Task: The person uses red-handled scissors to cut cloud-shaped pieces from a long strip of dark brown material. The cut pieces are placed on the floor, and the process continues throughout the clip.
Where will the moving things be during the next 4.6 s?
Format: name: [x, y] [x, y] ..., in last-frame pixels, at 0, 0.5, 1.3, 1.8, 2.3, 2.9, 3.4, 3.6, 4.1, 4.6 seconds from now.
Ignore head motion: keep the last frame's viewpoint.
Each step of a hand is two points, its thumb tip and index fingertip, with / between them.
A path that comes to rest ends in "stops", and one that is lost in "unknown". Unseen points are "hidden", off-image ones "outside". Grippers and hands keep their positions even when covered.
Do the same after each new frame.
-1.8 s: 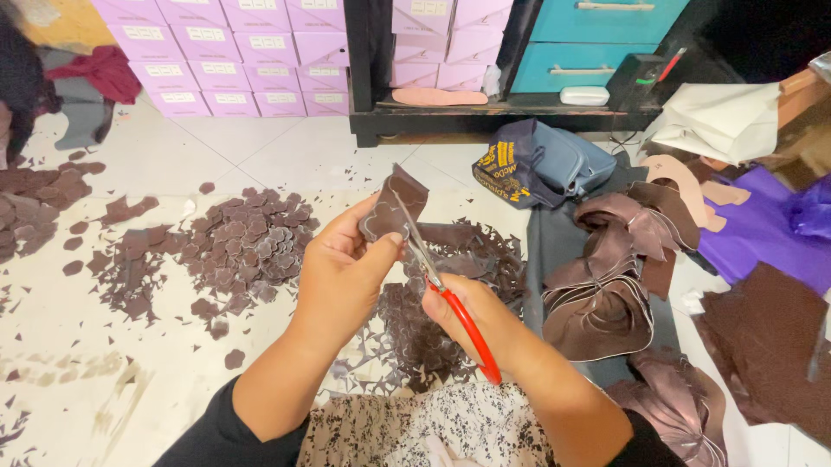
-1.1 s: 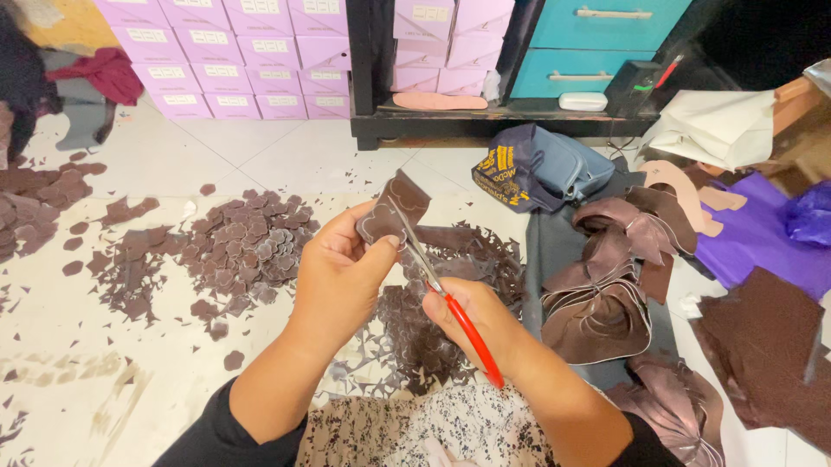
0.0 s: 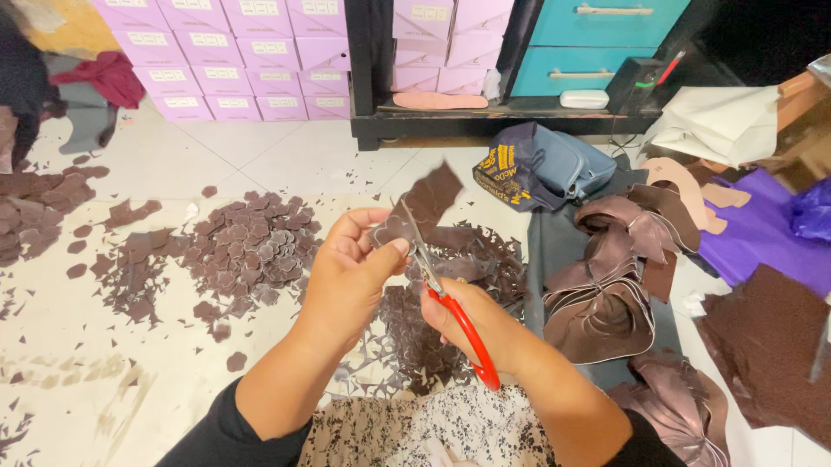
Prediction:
red-handled scissors: [439, 291] [436, 295] [436, 285] [435, 282] [431, 283] [432, 281] [410, 244] [426, 226] [415, 242] [416, 239]
long strip of dark brown material: [422, 204] [404, 213] [393, 191] [396, 197] [394, 198] [393, 203] [390, 180] [416, 144] [408, 162] [398, 165]
left hand: [401, 245]/[394, 218] [395, 252]/[383, 249] [398, 241]/[385, 245] [389, 237]/[382, 237] [384, 233]/[379, 237] [378, 227]/[375, 222] [382, 187]/[386, 188] [393, 162]/[399, 161] [379, 172]/[384, 176] [371, 174]/[376, 181]
right hand: [423, 304]/[429, 314] [417, 308]/[433, 314] [418, 288]/[419, 299] [418, 289]/[427, 305] [413, 287]/[423, 308] [414, 288]/[434, 307] [396, 240]/[403, 266] [410, 226]/[414, 258] [400, 237]/[406, 268] [402, 238]/[408, 269]

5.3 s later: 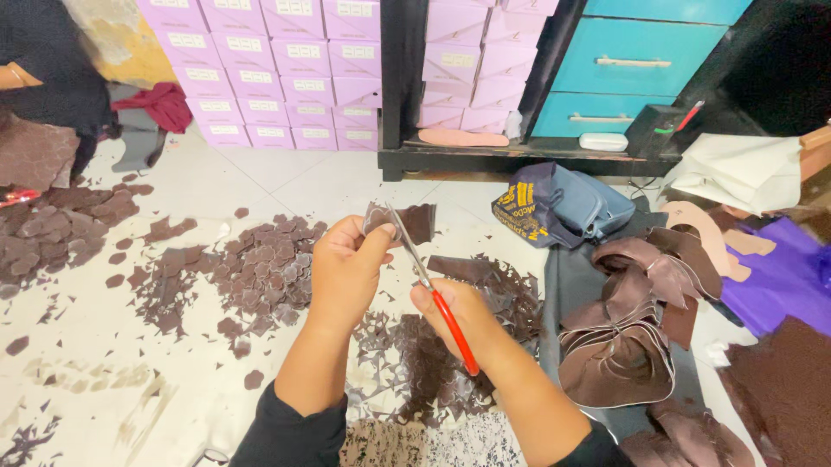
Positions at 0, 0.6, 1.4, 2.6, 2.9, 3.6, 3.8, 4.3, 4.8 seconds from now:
red-handled scissors: [431, 288] [433, 289] [431, 285] [430, 287] [422, 293] [421, 294] stops
long strip of dark brown material: [406, 223] [415, 228] [427, 227] [411, 228] [401, 231] [411, 238] [394, 242] stops
left hand: [388, 227]/[393, 231] [393, 234]/[393, 241] [399, 236]/[401, 244] [401, 238]/[399, 240] [379, 240]/[380, 239] [383, 233]/[389, 233] [379, 239]/[380, 239] [380, 237]/[380, 238] [372, 242]/[373, 243]
right hand: [414, 290]/[428, 311] [418, 292]/[423, 311] [418, 286]/[418, 306] [414, 286]/[418, 313] [410, 296]/[418, 325] [410, 298]/[413, 328] [415, 300]/[411, 333] [414, 297]/[408, 330] [413, 302]/[414, 340]

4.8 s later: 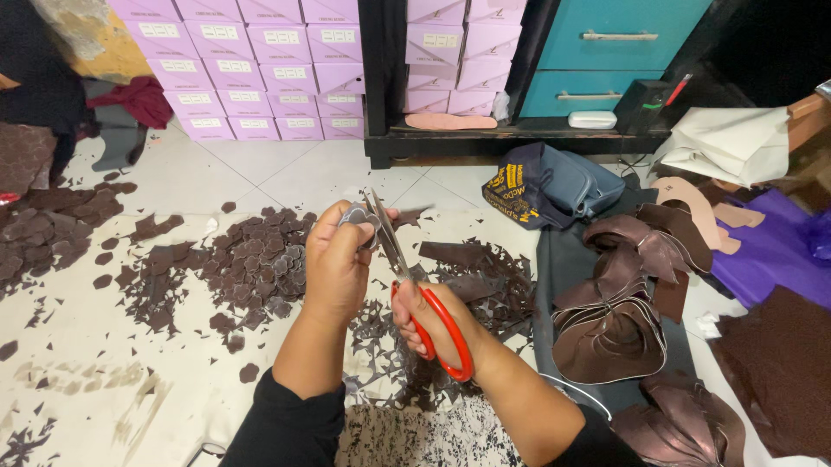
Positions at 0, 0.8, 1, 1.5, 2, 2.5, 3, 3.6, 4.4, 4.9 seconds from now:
red-handled scissors: [412, 282] [449, 271] [461, 260] [474, 243] [468, 248] [456, 254] [492, 243] [442, 263] [424, 277] [424, 274]
long strip of dark brown material: [387, 226] [385, 246] [408, 254] [439, 250] [424, 249] [403, 270] [374, 268] [364, 261] stops
cloud-shaped dark brown piece: hidden hidden hidden hidden hidden [424, 251] [427, 247] [379, 210] [385, 214] [392, 218]
left hand: [364, 225]/[364, 226] [357, 233]/[366, 235] [374, 237]/[377, 240] [435, 259]/[446, 249] [433, 262]/[438, 268] [428, 278]/[419, 258] [387, 218]/[393, 242] [379, 221]/[373, 220] [387, 226]/[383, 224] [395, 232]/[381, 225]
right hand: [407, 284]/[409, 322] [413, 283]/[425, 287] [415, 272]/[437, 254] [444, 250]/[457, 252] [431, 260]/[442, 258] [424, 262]/[438, 255] [444, 252]/[460, 251] [413, 279]/[426, 275] [396, 292]/[407, 294] [400, 286]/[414, 298]

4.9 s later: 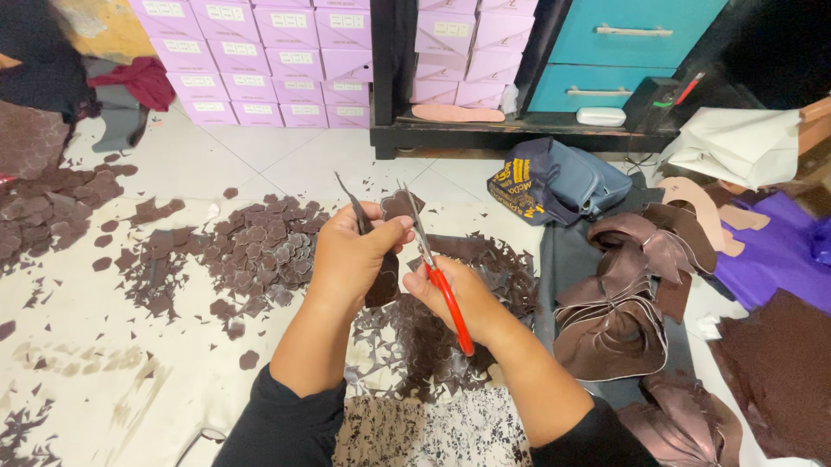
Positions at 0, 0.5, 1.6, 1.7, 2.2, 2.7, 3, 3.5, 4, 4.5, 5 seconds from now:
long strip of dark brown material: [375, 253] [372, 255] [371, 250] [372, 251] [381, 249] [395, 255] [390, 254] [385, 252] [381, 253] [390, 255] [378, 253]
left hand: [404, 222]/[390, 214] [401, 220]/[391, 215] [396, 219]/[390, 218] [398, 218]/[390, 216] [404, 217]/[397, 218] [418, 221]/[410, 226] [410, 216]/[399, 219] [403, 213]/[393, 221] [388, 205]/[384, 205] [406, 213]/[401, 219] [393, 208]/[388, 211]
right hand: [408, 278]/[421, 290] [417, 267]/[426, 292] [418, 269]/[424, 293] [418, 265]/[421, 291] [424, 259]/[419, 284] [429, 256]/[410, 255] [425, 255]/[410, 265] [424, 255]/[427, 288] [415, 264]/[425, 296] [424, 260]/[423, 286] [418, 263]/[426, 297]

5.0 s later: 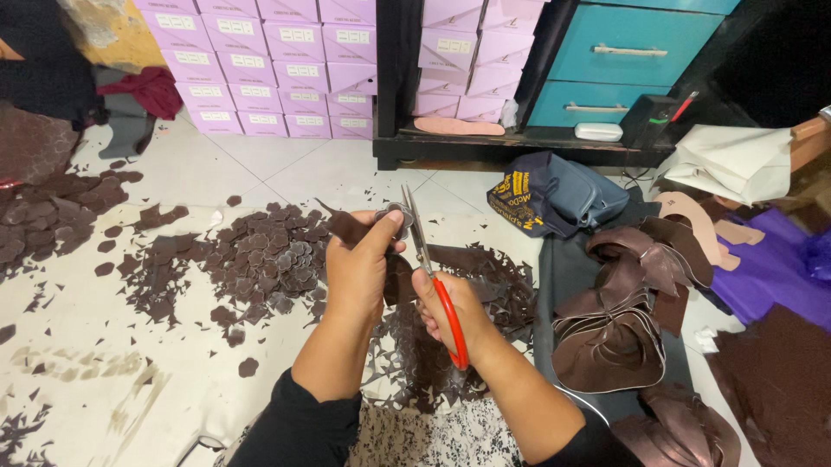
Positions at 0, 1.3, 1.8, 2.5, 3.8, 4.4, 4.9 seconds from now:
red-handled scissors: [431, 275] [430, 276] [428, 277] [433, 273] [456, 256] [467, 245] [466, 237]
long strip of dark brown material: [380, 261] [372, 253] [368, 252] [376, 251] [370, 264] [283, 242] [422, 252]
left hand: [395, 217]/[391, 219] [392, 216]/[383, 217] [389, 216]/[380, 217] [399, 217]/[392, 221] [388, 235]/[388, 233] [313, 232]/[271, 238] [421, 274]/[410, 220]
right hand: [419, 272]/[427, 305] [418, 273]/[426, 307] [414, 278]/[425, 309] [422, 272]/[426, 302] [453, 242]/[444, 279] [463, 237]/[457, 270] [427, 254]/[440, 247]

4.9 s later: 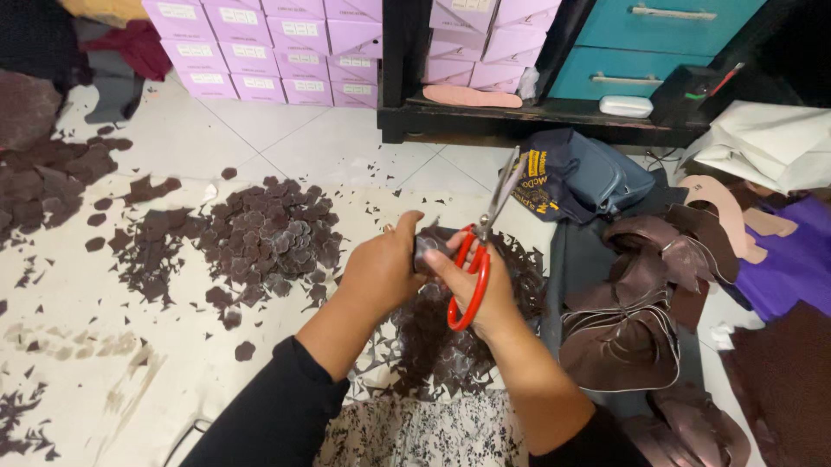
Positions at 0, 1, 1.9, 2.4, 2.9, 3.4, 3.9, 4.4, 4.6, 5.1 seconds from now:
red-handled scissors: [480, 237] [457, 264] [452, 267] [441, 266] [438, 266] [441, 271] [445, 271] [446, 275] [444, 276] [442, 281]
long strip of dark brown material: [430, 252] [420, 213] [421, 218] [414, 218] [408, 220] [403, 219] [403, 220] [393, 219] [390, 220] [381, 224]
left hand: [428, 277]/[417, 214] [424, 212]/[424, 211] [428, 217]/[421, 224] [420, 216]/[413, 227] [413, 214]/[408, 223] [405, 213]/[398, 223] [411, 221]/[401, 225] [402, 219]/[389, 203] [401, 218]/[386, 197] [393, 223]/[376, 194]
right hand: [435, 254]/[450, 247] [427, 285]/[437, 281] [427, 281]/[427, 282] [421, 279]/[420, 284] [419, 276]/[422, 290] [420, 283]/[429, 300] [427, 283]/[440, 301] [426, 286]/[441, 305] [427, 289]/[443, 308] [424, 293]/[444, 312]

